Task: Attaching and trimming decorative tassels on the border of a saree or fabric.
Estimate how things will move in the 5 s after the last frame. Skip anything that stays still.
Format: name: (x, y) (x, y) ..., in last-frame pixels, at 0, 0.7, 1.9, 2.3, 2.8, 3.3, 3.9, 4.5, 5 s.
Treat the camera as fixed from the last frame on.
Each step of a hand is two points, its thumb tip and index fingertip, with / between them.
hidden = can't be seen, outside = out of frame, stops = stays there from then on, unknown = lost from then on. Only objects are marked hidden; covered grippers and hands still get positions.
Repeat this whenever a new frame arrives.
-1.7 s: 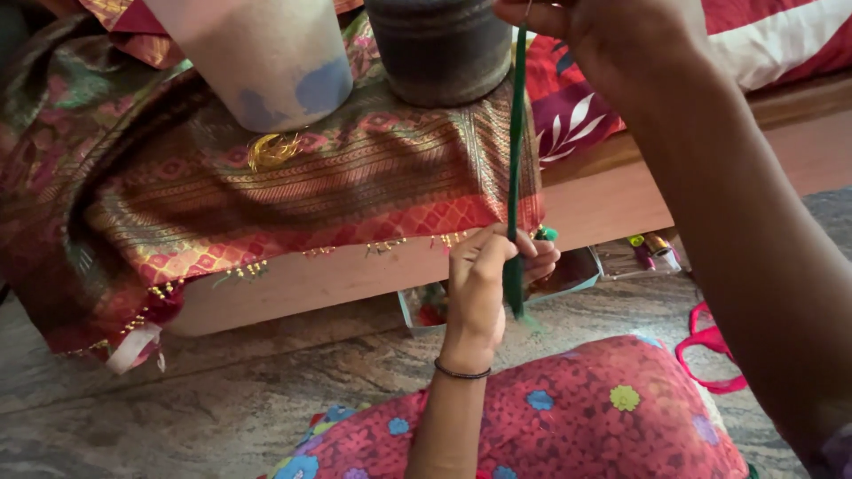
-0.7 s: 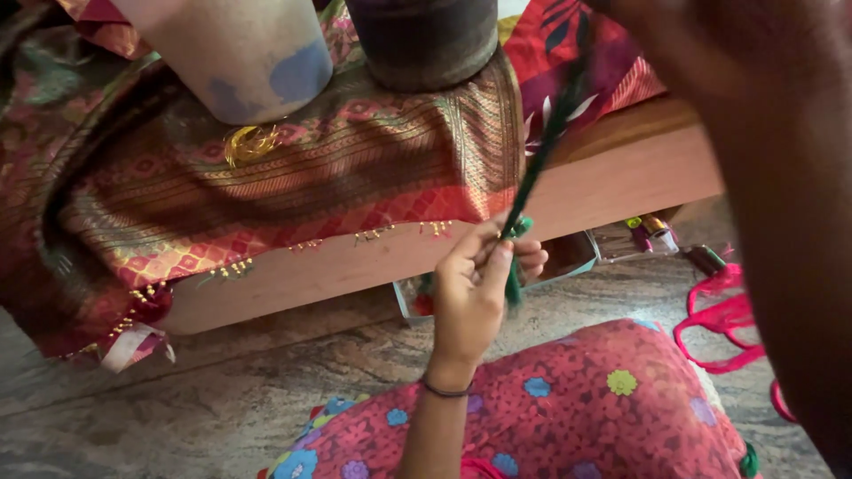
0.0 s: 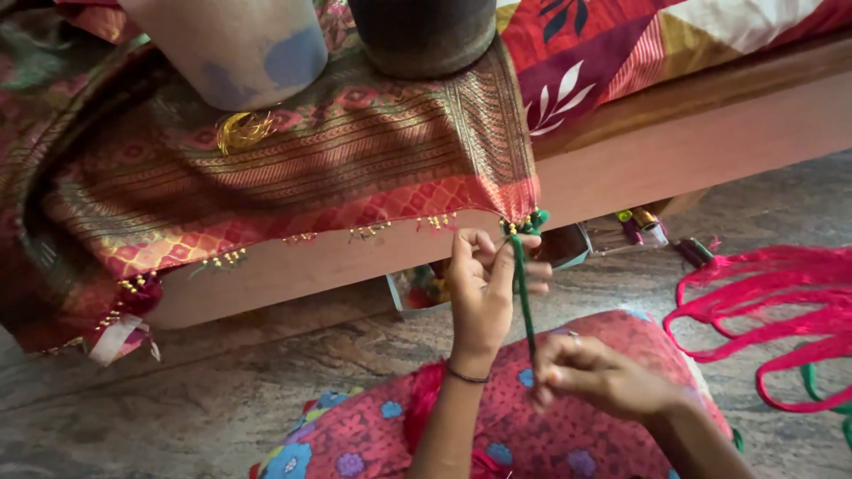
green silk thread bundle: (523, 295) (503, 266) (554, 275) (548, 291) (526, 274) (535, 284) (533, 294) (515, 276) (490, 276)
dark brown comb: hidden hidden hidden hidden hidden (633, 475) (633, 475) (590, 303) (512, 309)
left hand: (508, 242)/(493, 249) (492, 253)/(480, 244) (506, 238)/(512, 231) (518, 237)/(519, 232) (513, 250)/(529, 244) (508, 255)/(512, 242) (523, 227)/(540, 221) (501, 239)/(527, 240) (483, 246)/(509, 252)
right hand: (549, 373)/(544, 383) (513, 230)/(498, 239) (610, 322)/(596, 346) (584, 362)/(576, 388) (556, 308)/(545, 293) (527, 229)/(512, 239) (565, 334)/(554, 313) (627, 320)/(586, 294) (597, 307)/(545, 286)

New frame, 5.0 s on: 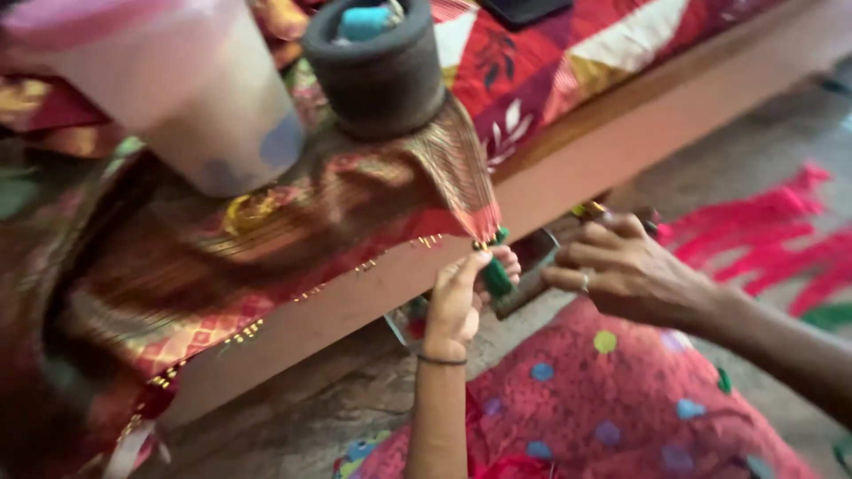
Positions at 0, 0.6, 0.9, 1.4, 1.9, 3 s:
green silk thread bundle: (497, 277) (491, 277) (507, 247) (497, 286) (505, 285) (494, 236)
dark brown comb: (532, 289) (566, 288) (585, 231) (570, 275) (597, 401) (597, 401)
left hand: (484, 255)/(506, 254) (475, 243)/(494, 244) (492, 236)/(503, 228) (481, 247)/(498, 243) (496, 259)/(508, 259) (499, 243)/(501, 240)
right hand: (586, 275)/(544, 270) (559, 283)/(542, 268) (552, 225)/(538, 227) (548, 282)/(540, 284) (506, 242)/(496, 246) (524, 241)/(514, 232)

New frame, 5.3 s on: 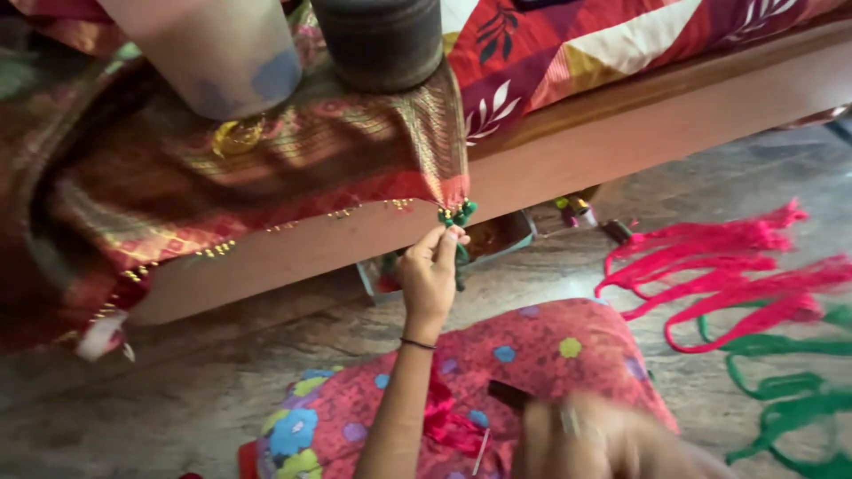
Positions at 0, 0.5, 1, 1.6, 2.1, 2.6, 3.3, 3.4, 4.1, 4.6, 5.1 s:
green silk thread bundle: (461, 258) (454, 267) (454, 263) (449, 273) (441, 261) (433, 250) (434, 249) (434, 248) (435, 247) (435, 243) (434, 240)
thin gold thread piece: hidden hidden hidden (449, 240) (440, 241) (431, 243) (435, 242) (435, 242) stops
left hand: (452, 230)/(457, 230) (448, 234)/(454, 238) (446, 237)/(452, 240) (445, 246)/(459, 250) (431, 243)/(431, 242) (430, 248)/(438, 249) (435, 243)/(435, 240) (430, 244)/(428, 240) (428, 244)/(434, 246) (421, 242)/(418, 236) (432, 242)/(440, 244)

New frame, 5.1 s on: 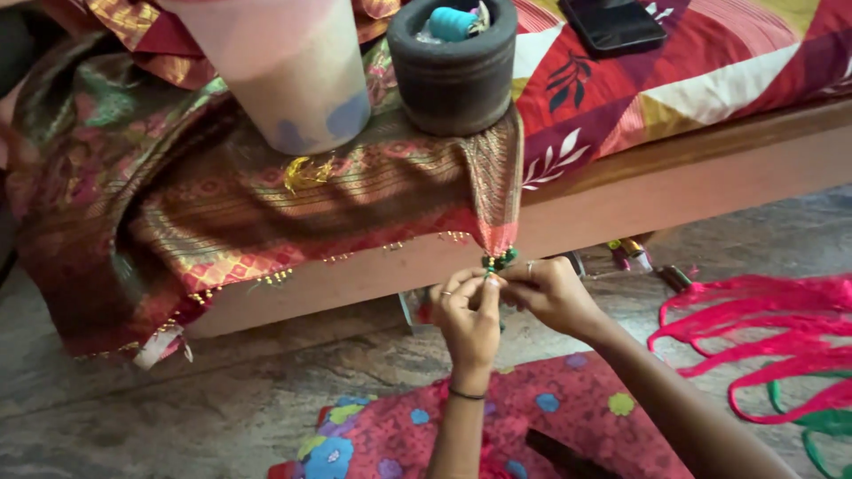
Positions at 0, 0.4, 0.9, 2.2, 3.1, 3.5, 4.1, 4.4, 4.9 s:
green silk thread bundle: (495, 279) (498, 291) (501, 307) (508, 305) stops
left hand: (491, 281)/(499, 284) (501, 280)/(495, 283) (499, 279)/(497, 290) (495, 268)/(494, 270) (496, 275)/(495, 275) (488, 269)/(487, 275) (499, 266)/(497, 264) (499, 269)/(490, 268) (491, 268)/(490, 269)
right hand: (505, 288)/(499, 286) (515, 286)/(503, 273) (518, 265)/(511, 266) (514, 281)/(517, 284) (515, 280)/(517, 274) (519, 282)/(518, 281) (515, 268)/(523, 241) (515, 264)/(504, 253) (508, 281)/(507, 264)

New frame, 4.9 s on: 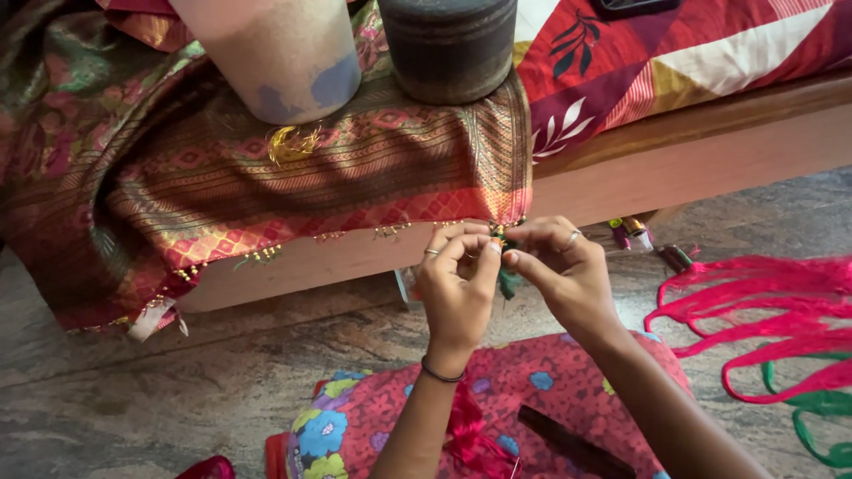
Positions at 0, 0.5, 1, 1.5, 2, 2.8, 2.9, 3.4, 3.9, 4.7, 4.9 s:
large black-handled scissors: hidden hidden hidden hidden hidden outside outside (612, 367) (606, 370) (626, 410) (649, 357)
thin gold thread piece: (502, 242) (506, 241) (504, 245) (502, 248) (500, 252) (490, 257) (481, 255) (488, 261) (488, 271) hidden hidden
left hand: (493, 243)/(492, 244) (486, 240)/(484, 244) (489, 231)/(512, 260) (488, 223)/(499, 252) (509, 262)/(490, 233) (482, 264)/(491, 269) (478, 265)/(485, 265) (478, 273)/(481, 274) (481, 279)/(483, 281) (424, 279)/(427, 273) (472, 252)/(462, 262)
right hand: (510, 257)/(510, 239) (531, 245)/(532, 239) (539, 217)/(529, 214) (523, 226)/(521, 226) outside outside outside (649, 428)/(663, 432) (632, 418)/(652, 427) (653, 441)/(675, 469) (669, 417)/(669, 408)

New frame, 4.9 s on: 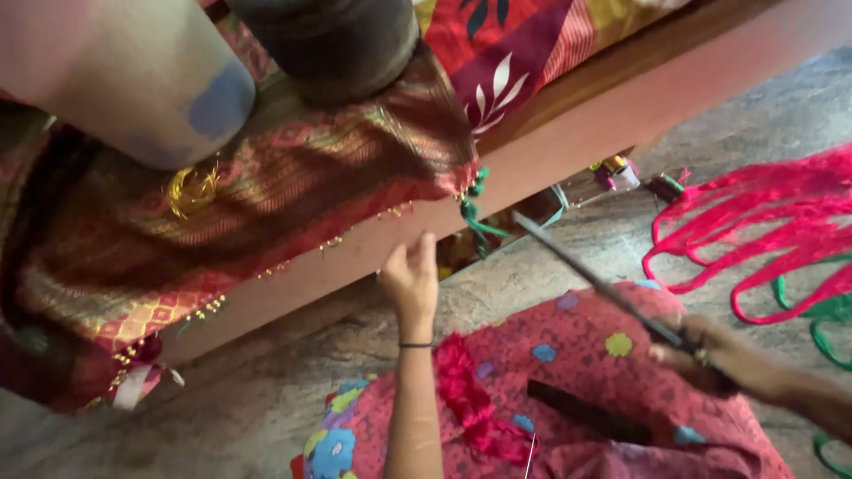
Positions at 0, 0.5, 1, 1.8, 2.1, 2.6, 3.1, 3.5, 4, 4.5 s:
green silk thread bundle: (478, 226) (472, 224) (481, 239) (448, 302) (436, 301) (435, 313) (436, 311) (433, 301) (440, 328) (447, 332)
large black-handled scissors: (623, 303) (614, 288) (607, 265) (589, 276) (571, 276) (544, 270) (540, 277) (562, 301) hidden hidden
left hand: (428, 236)/(423, 249) (456, 216)/(452, 203) (459, 209)/(469, 195) (440, 260)/(455, 259) (431, 268)/(448, 267) (431, 271)/(446, 270) (432, 269)/(447, 270) (426, 271)/(436, 270) (430, 291)/(446, 287) (396, 296)/(405, 291)
right hand: (651, 359)/(650, 350) (644, 342)/(668, 348) (642, 328)/(677, 316) (629, 345)/(668, 302) (613, 342)/(642, 293) (581, 335)/(592, 280) (574, 342)/(607, 297) (596, 361)/(621, 330) outside/(619, 458) (505, 368)/(511, 371)

